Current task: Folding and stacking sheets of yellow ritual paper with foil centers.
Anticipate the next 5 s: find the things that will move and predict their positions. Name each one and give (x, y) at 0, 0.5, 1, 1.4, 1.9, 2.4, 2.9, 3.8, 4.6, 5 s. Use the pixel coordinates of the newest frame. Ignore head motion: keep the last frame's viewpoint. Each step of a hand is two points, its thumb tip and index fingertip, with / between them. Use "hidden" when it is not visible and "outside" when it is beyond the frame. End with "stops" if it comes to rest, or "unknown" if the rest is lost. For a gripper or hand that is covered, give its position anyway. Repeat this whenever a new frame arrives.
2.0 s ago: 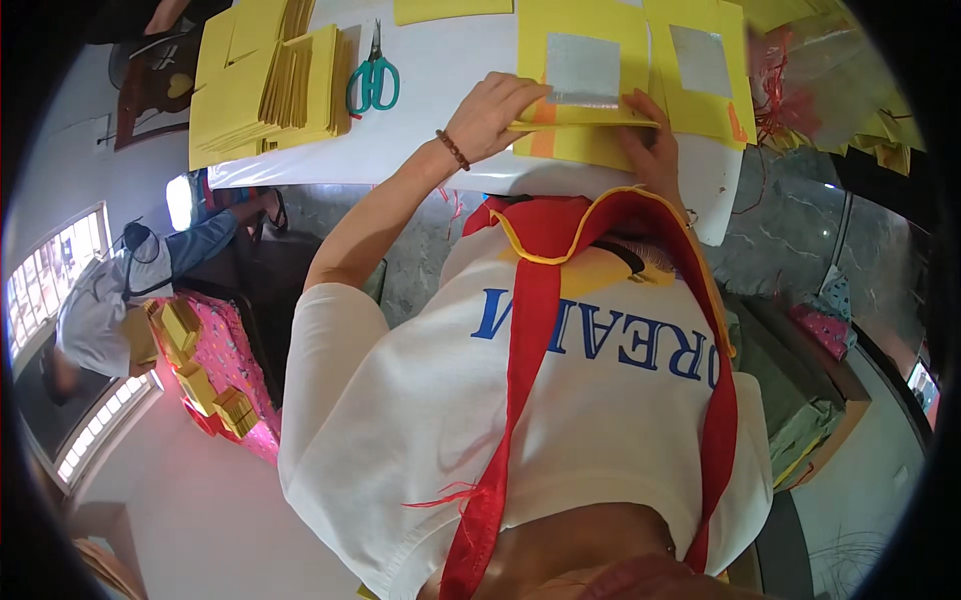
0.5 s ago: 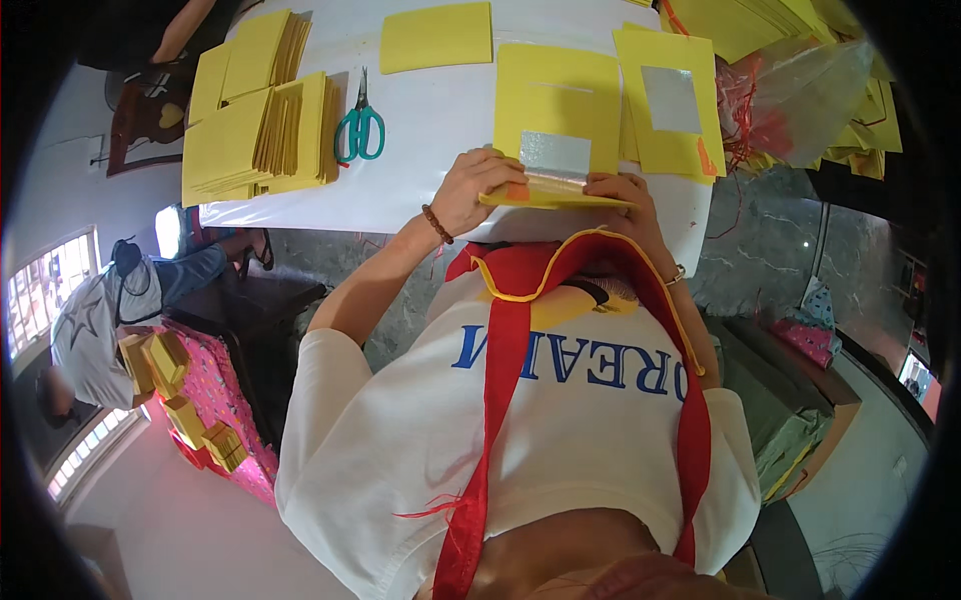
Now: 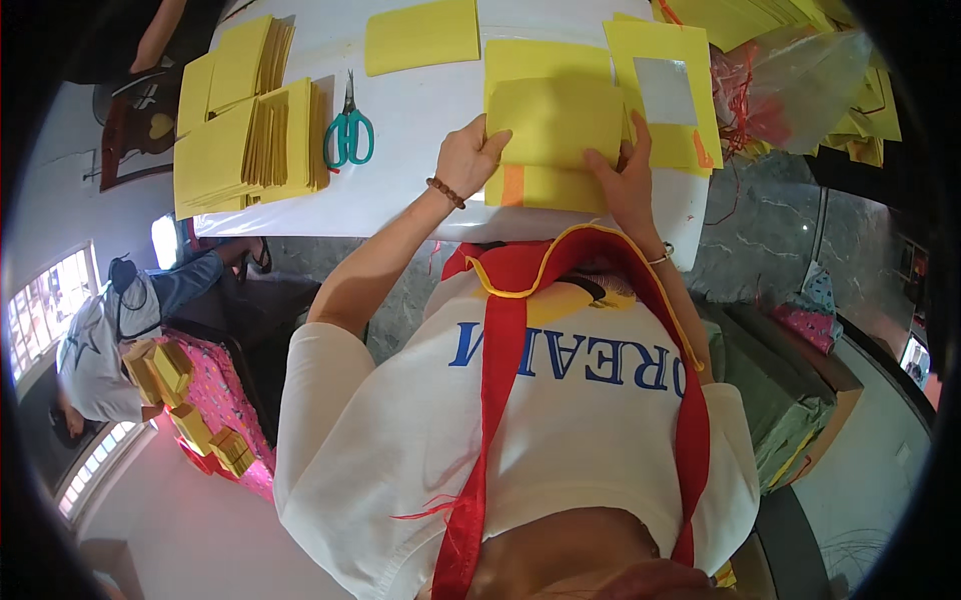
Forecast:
yellow foil-centered paper bundle: (556, 124) (549, 125) (553, 121) (554, 126) (552, 124) (549, 128) (421, 28) (429, 29) (426, 32) (440, 26)
left hand: (506, 133)/(498, 132) (503, 130)/(474, 93) (532, 127)/(527, 84) (559, 152)/(554, 107) (555, 156)/(557, 114) (544, 157)/(566, 130) (414, 47)/(433, 20) (441, 69)/(453, 40) (434, 67)/(427, 28) (425, 61)/(433, 26)
right hand: (596, 148)/(603, 126) (587, 151)/(597, 126) (584, 149)/(594, 125) (591, 153)/(603, 125) (548, 199)/(560, 150) (603, 184)/(615, 151) (621, 199)/(633, 177) (630, 197)/(640, 181) (623, 199)/(625, 185) (622, 198)/(623, 184)

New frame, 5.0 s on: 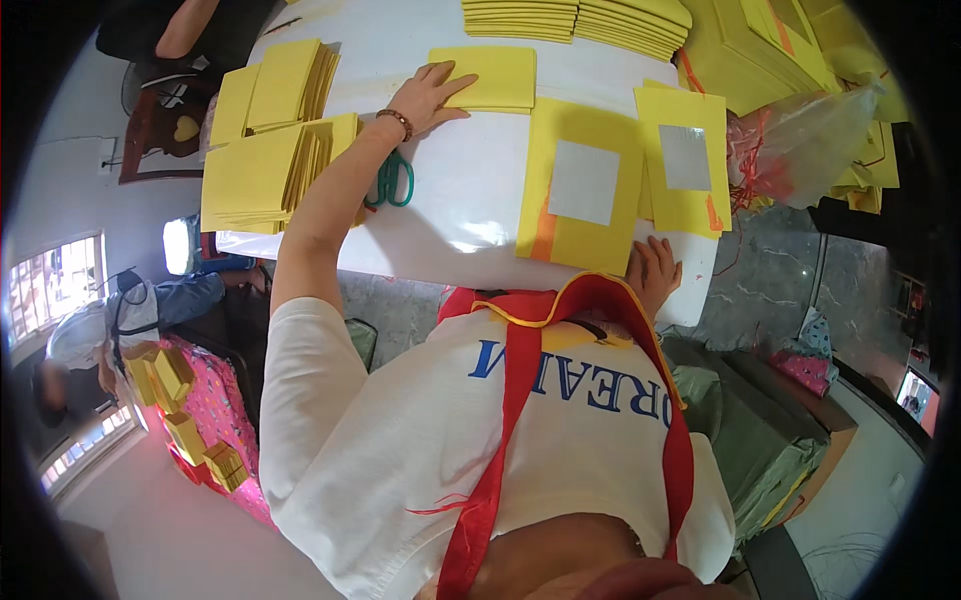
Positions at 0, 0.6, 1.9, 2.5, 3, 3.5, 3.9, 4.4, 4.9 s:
yellow foil-centered paper bundle: (482, 78) (479, 75) (472, 96) stops
yellow foil-centered paper bundle: (583, 181) (583, 181) (581, 185) (581, 184) (581, 183) (583, 180) (575, 224) (579, 205) (575, 199)
left hand: (464, 110)/(474, 76) (483, 120)/(491, 92) (541, 239)/(540, 230) (531, 223)/(534, 223) (533, 221)/(535, 225) (531, 232)/(555, 190) (518, 248)/(547, 237) (539, 207)/(525, 203) (534, 197)/(518, 188)
right hand: (637, 256)/(639, 243) (626, 237)/(646, 213) (637, 227)/(613, 217) (650, 222)/(616, 213) (637, 231)/(618, 214) (619, 233)/(617, 217) (615, 266)/(614, 240) (608, 233)/(615, 209) (606, 225)/(619, 198)

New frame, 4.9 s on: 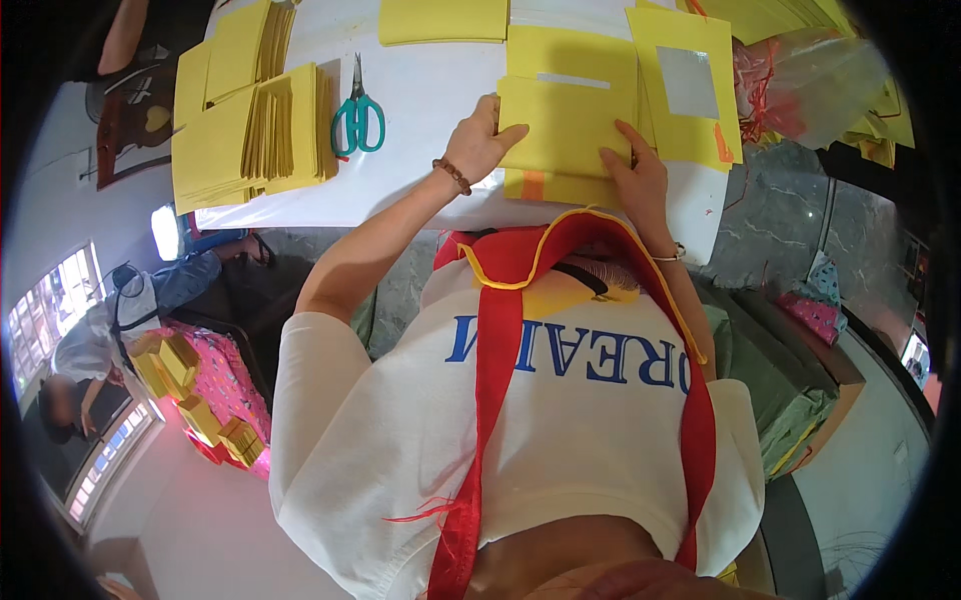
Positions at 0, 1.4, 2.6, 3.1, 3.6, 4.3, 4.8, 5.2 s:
yellow foil-centered paper bundle: (568, 126) (568, 123) (448, 7) (440, 15) stops
left hand: (521, 127)/(504, 118) (573, 161)/(588, 128) (445, 42)/(463, 6) (496, 102)/(517, 72) (528, 171)/(535, 161) (522, 150)/(521, 154) (522, 141)/(524, 149) (513, 139)/(527, 143)
right hand: (605, 154)/(618, 126) (661, 176)/(642, 156) (645, 178)/(638, 165) (595, 166)/(596, 148) (643, 142)/(608, 139) (650, 141)/(615, 131) (612, 163)/(619, 132) (614, 162)/(618, 131)

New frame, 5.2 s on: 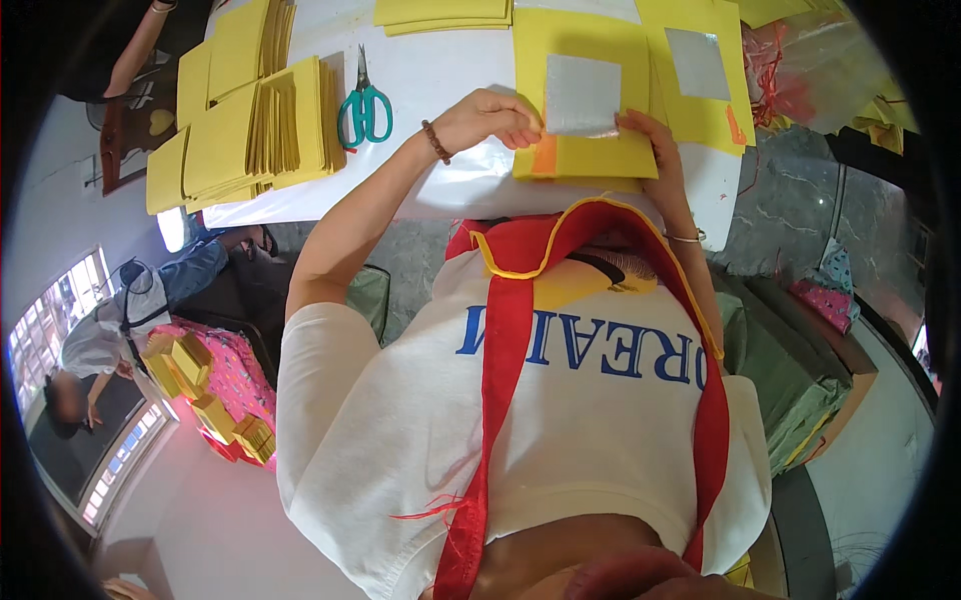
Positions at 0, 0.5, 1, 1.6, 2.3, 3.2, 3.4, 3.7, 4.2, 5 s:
yellow foil-centered paper bundle: (583, 94) (583, 85) (582, 116) (577, 106) (578, 106) (580, 102) (572, 54) outside outside outside
left hand: (523, 124)/(538, 128) (520, 123)/(554, 112) (525, 129)/(522, 115) (527, 105)/(530, 98) (594, 158)/(598, 110) (574, 147)/(606, 107) (550, 100)/(582, 62) (425, 11)/outside (433, 29)/outside (551, 139)/(506, 81)
right hand: (626, 146)/(629, 114) (637, 146)/(635, 119) (629, 147)/(623, 134) (626, 121)/(634, 109) (625, 122)/(631, 114) (654, 156)/(650, 130) (658, 169)/(660, 143) (637, 176)/(643, 152) (638, 178)/(646, 153) (629, 155)/(644, 130)

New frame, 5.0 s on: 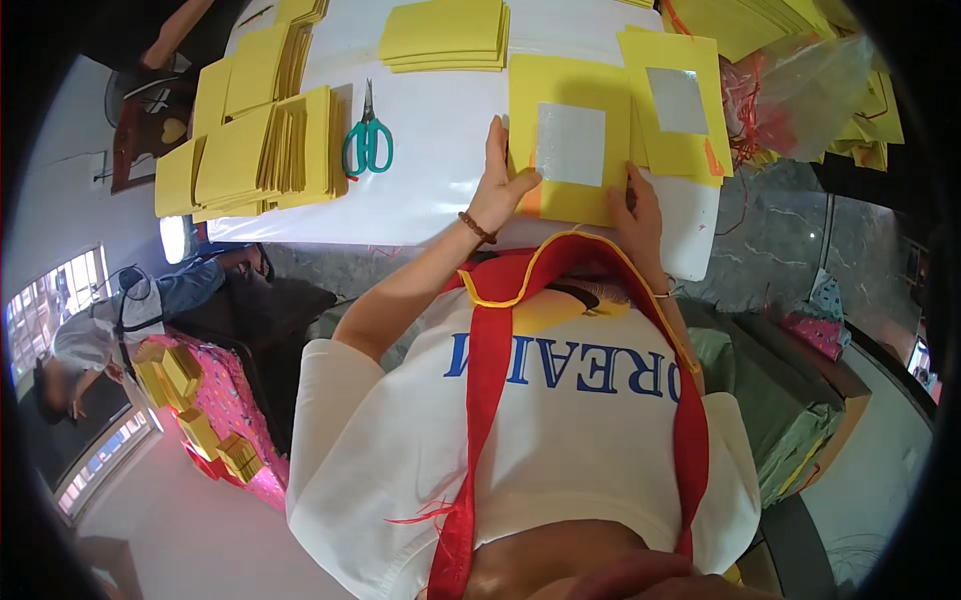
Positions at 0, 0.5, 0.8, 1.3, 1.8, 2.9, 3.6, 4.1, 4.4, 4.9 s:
left hand: (537, 175)/(498, 121) (525, 213)/(539, 184) (527, 194)/(534, 179) (532, 209)/(540, 195) (530, 167)/(528, 169) (531, 199)/(576, 196) (538, 170)/(537, 170) (533, 168)/(536, 170) (533, 165)/(538, 168) (532, 160)/(535, 160)
right hand: (611, 191)/(626, 167) (602, 199)/(604, 180) (631, 184)/(609, 182) (623, 180)/(613, 179) (614, 189)/(613, 174) (618, 190)/(612, 175) (648, 189)/(639, 171) (653, 182)/(635, 167) (658, 183)/(636, 168) (639, 186)/(636, 167)

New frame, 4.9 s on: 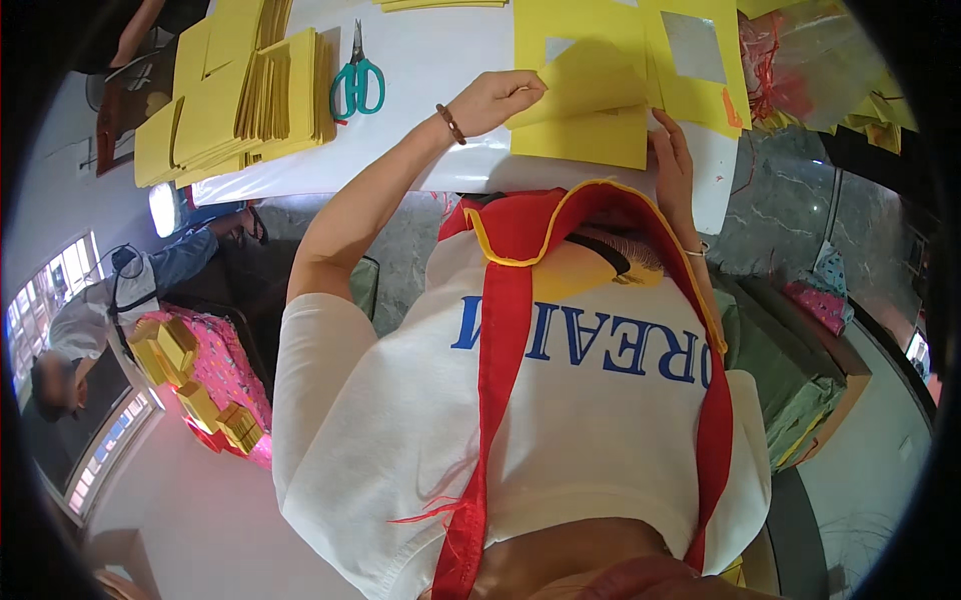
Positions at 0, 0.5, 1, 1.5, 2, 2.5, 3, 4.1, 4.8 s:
yellow foil-centered paper bundle: (580, 69) (579, 71) (582, 73) (582, 74) (575, 74) (581, 71) (580, 71) (608, 71) (599, 72)
left hand: (538, 99)/(541, 100) (540, 100)/(541, 96) (550, 114)/(552, 105) (551, 115)/(552, 63) (531, 121)/(514, 56) (537, 114)/(535, 54) (513, 123)/(546, 90) (539, 53)/outside (526, 43)/(524, 8)
right hand: (654, 132)/(650, 113) (625, 152)/(627, 132) (630, 125)/(631, 126) (647, 130)/(669, 108) (624, 110)/(628, 83) (611, 124)/(623, 85) (616, 128)/(620, 107) (665, 152)/(665, 121) (658, 137)/(659, 116)

